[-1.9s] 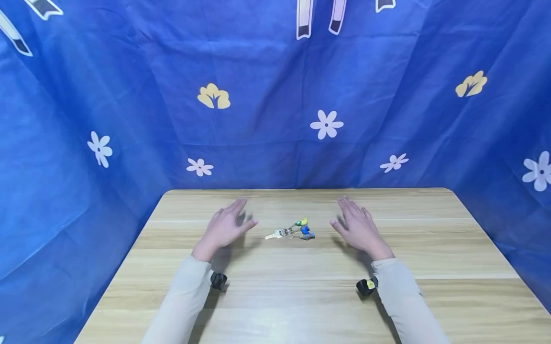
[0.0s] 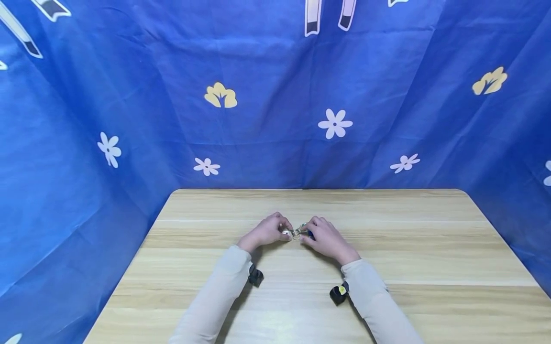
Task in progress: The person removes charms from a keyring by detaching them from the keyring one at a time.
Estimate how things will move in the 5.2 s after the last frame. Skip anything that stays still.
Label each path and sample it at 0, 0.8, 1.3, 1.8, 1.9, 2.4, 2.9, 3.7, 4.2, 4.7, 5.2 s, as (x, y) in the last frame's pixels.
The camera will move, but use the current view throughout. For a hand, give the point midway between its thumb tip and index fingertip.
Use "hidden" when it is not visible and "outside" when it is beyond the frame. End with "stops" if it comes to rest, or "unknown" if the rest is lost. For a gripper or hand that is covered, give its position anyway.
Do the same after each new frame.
keyring with key and yellow-green and blue charms: (297, 231) (299, 235) (303, 234) (301, 234) (301, 234) (302, 233) (304, 236) (304, 239) (300, 244) (299, 246) (299, 250)
left hand: (277, 237) (281, 241) (284, 239) (286, 239) (286, 238) (285, 237) (286, 238) (290, 234) (289, 235) (291, 234) (291, 242)
right hand: (286, 236) (289, 238) (291, 239) (288, 240) (289, 240) (292, 240) (294, 234) (295, 230) (295, 232) stops

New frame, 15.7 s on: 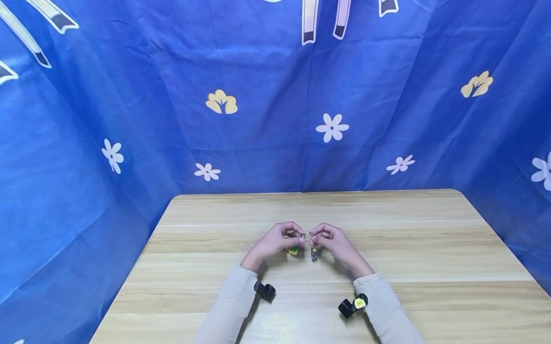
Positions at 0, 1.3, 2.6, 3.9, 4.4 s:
gray-blue figurine charm with ring: (314, 252) (309, 254) (316, 247) (320, 235) (320, 235)
left hand: (289, 240) (288, 237) (283, 231) stops
right hand: (298, 237) (294, 243) (304, 235) (306, 222) (309, 219)

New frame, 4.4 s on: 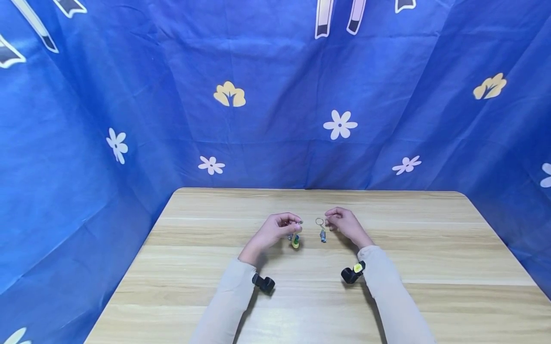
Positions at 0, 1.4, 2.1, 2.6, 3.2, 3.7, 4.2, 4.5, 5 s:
keyring with key and yellow-green and blue charms: (295, 238) (302, 238) (303, 241) (304, 242) (305, 244) (302, 245) (302, 244) (303, 243) (306, 242)
right hand: (313, 217) (291, 230) (289, 235) (290, 236) (292, 233) (293, 232) stops

